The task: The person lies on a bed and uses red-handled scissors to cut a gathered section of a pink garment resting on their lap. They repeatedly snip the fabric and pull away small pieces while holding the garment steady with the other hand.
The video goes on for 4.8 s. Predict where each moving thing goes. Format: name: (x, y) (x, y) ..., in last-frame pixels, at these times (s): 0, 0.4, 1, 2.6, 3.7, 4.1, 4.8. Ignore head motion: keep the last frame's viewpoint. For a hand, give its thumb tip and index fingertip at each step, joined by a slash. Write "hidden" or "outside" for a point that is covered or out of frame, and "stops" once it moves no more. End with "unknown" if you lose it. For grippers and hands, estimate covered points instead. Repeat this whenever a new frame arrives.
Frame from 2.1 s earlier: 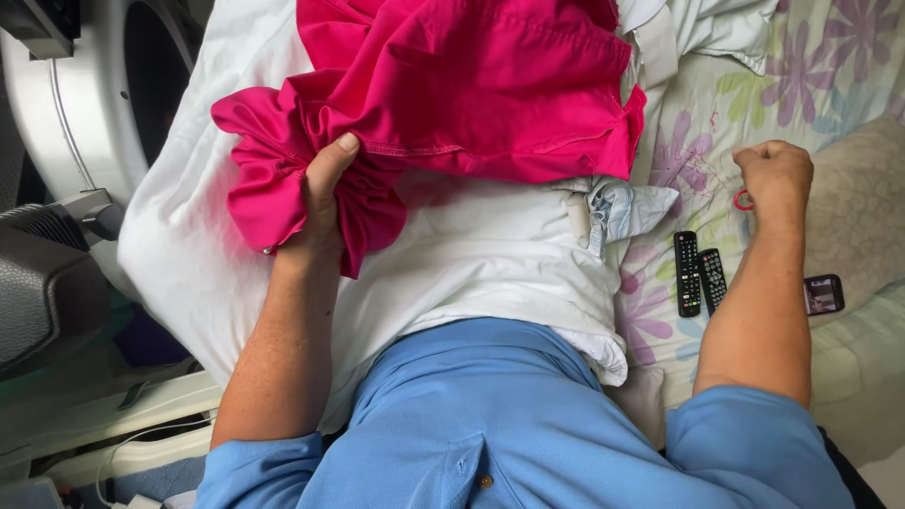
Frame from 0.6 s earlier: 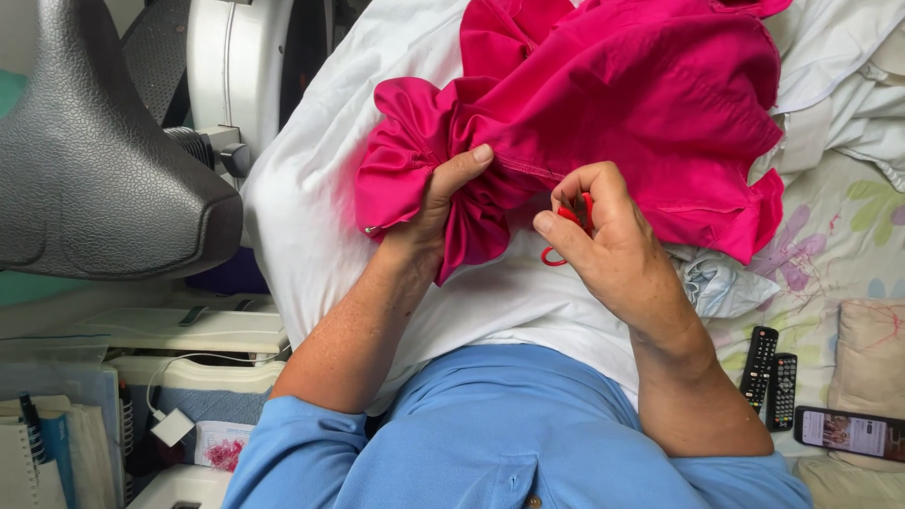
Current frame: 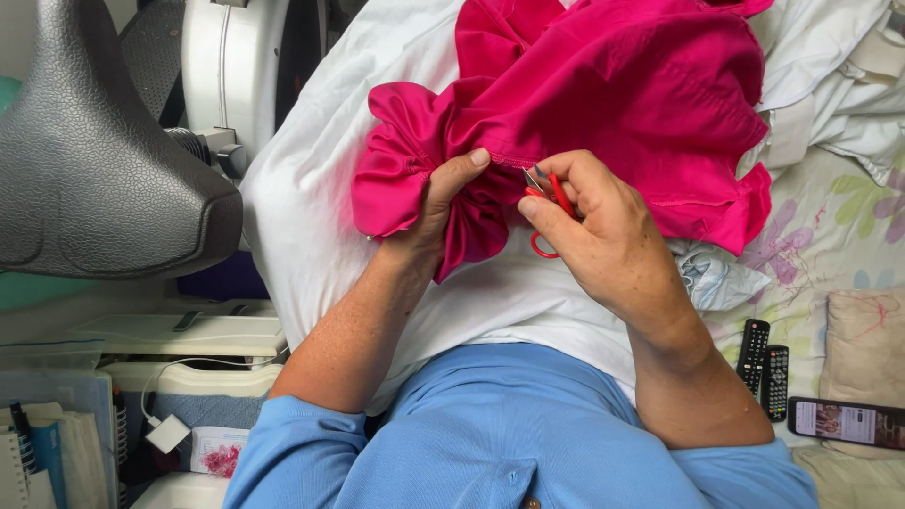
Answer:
red-handled scissors: (549, 201) (541, 189) (544, 189) (547, 186) (534, 189) stops
right hand: (532, 201)/(532, 180) (531, 188)/(528, 174) (532, 190)/(528, 178) (533, 186)/(531, 178) (522, 183)/(531, 161) stops

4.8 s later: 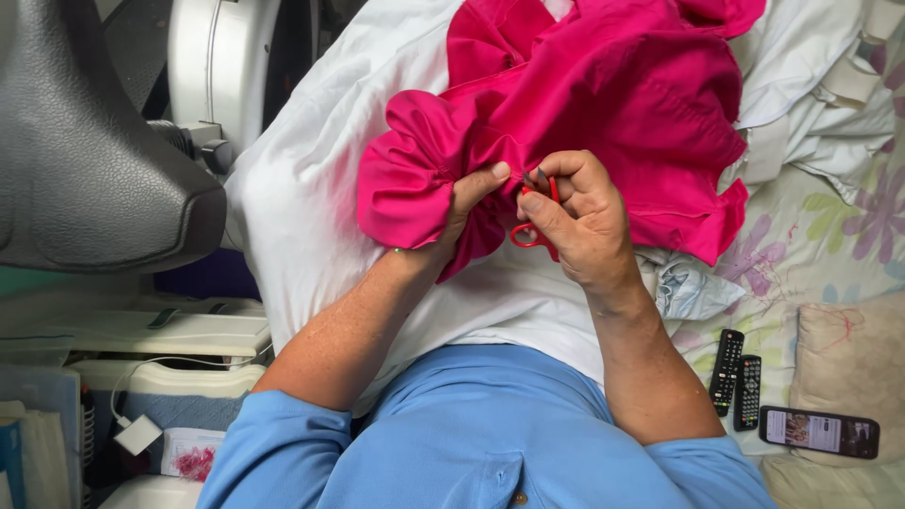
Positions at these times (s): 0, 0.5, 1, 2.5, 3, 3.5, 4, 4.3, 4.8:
red-handled scissors: (537, 198) (561, 190) (556, 201) (547, 205) (560, 216) (550, 203) (539, 194) stops
left hand: (424, 173)/(417, 148) (430, 174)/(424, 149) (447, 180)/(443, 155) unknown
right hand: (526, 195)/(535, 171) (529, 201)/(560, 148) (538, 212)/(558, 145) (532, 213)/(544, 160) (537, 224)/(542, 187) (528, 212)/(528, 180) (524, 204)/(523, 179) stops

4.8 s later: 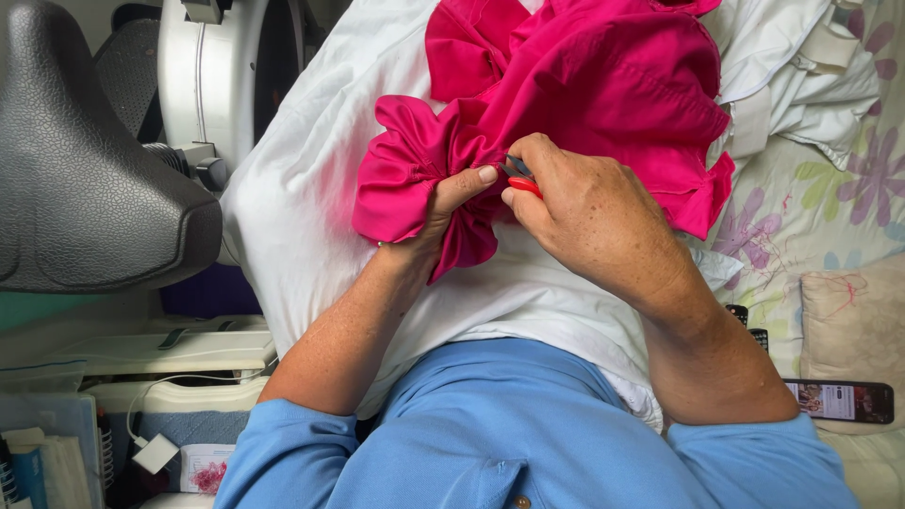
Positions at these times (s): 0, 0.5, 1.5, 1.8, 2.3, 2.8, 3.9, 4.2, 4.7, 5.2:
pink garment: (550, 105) (550, 104) (546, 103) (549, 103) (550, 102) (550, 102) (543, 101) (541, 101) (545, 109) (543, 126)
red-handled scissors: (523, 180) (526, 182) (531, 183) (528, 183) (528, 182) (526, 184) (525, 176) (539, 172) (779, 177) (808, 265)
left hand: (512, 161)/(501, 127) (510, 158)/(499, 124) (508, 155)/(493, 119) (509, 155)/(492, 119) (510, 153)/(489, 118) (509, 152)/(487, 116) (502, 148)/(473, 111) (503, 147)/(472, 107) (467, 148)/(473, 113) (464, 145)/(469, 113)
right hand: (512, 189)/(511, 166) (513, 190)/(513, 166) (511, 194)/(520, 167) (513, 191)/(519, 169) (514, 190)/(518, 169) (513, 189)/(520, 165) (517, 158)/(514, 168) (521, 162)/(521, 167) (743, 172)/(738, 173) (801, 265)/(801, 263)

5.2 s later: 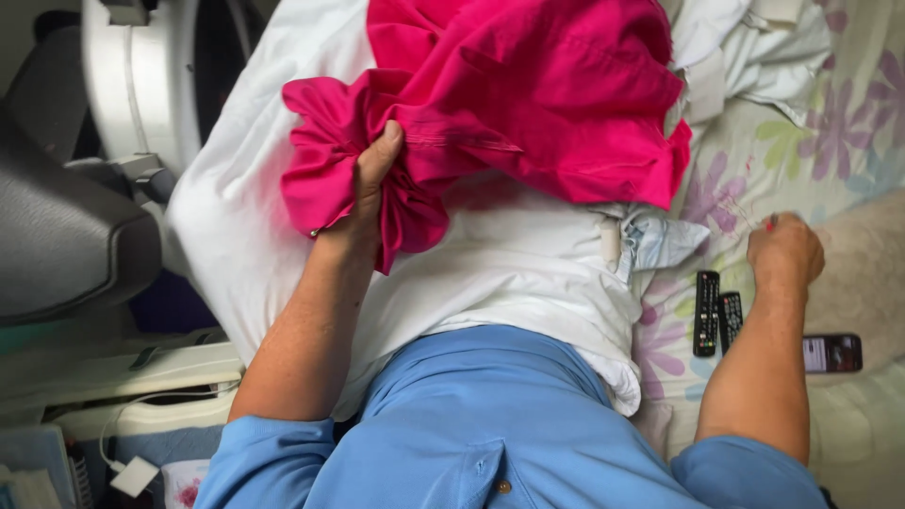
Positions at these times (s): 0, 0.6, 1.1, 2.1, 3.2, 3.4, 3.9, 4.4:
pink garment: (492, 102) (496, 131) (484, 128) hidden hidden hidden hidden hidden
red-handled scissors: (772, 223) (449, 86) (384, 75) (481, 165) stops
left hand: (413, 127)/(418, 94) (369, 122)/(398, 96) (391, 133)/(409, 99) unknown
right hand: (765, 225)/(766, 222) (413, 108)/(402, 92) (358, 117)/(375, 109) (465, 186)/(473, 169) (460, 182)/(474, 176) (460, 181)/(474, 176) (463, 178)/(473, 177) (460, 175)/(467, 164)

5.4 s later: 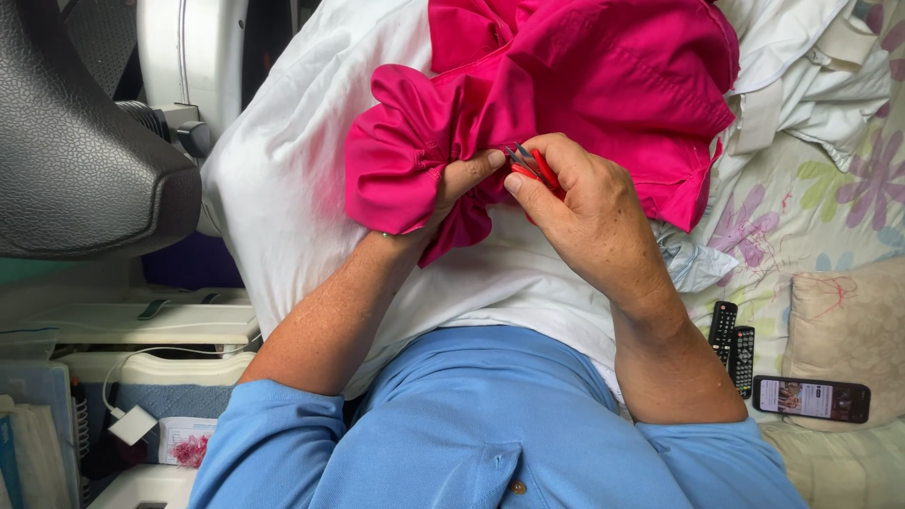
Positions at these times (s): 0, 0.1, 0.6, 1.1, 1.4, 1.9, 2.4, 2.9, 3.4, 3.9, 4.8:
right hand: (512, 180)/(516, 165) (513, 180)/(517, 165) (509, 178)/(527, 157) (515, 175)/(527, 142) (525, 179)/(532, 157) (518, 177)/(521, 163) (523, 177)/(525, 165) (522, 177)/(523, 162) (521, 175)/(522, 160) (514, 179)/(519, 150) (524, 182)/(524, 156)

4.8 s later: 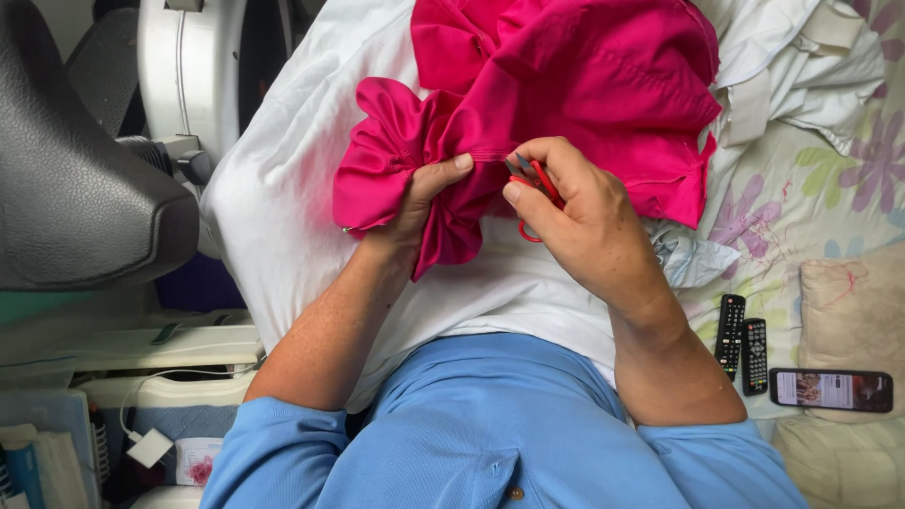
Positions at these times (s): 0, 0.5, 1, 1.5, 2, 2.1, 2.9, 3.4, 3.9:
red-handled scissors: (534, 184) (529, 181) (524, 178) (523, 179) (525, 181) (524, 184) (521, 198) (527, 200) (561, 152)
right hand: (512, 190)/(510, 164) (512, 190)/(510, 171) (507, 186)/(505, 164) (508, 187)/(505, 167) (509, 181)/(504, 163) (505, 183)/(501, 163) (506, 169)/(507, 140) (511, 166)/(509, 139) (532, 164)/(548, 130)

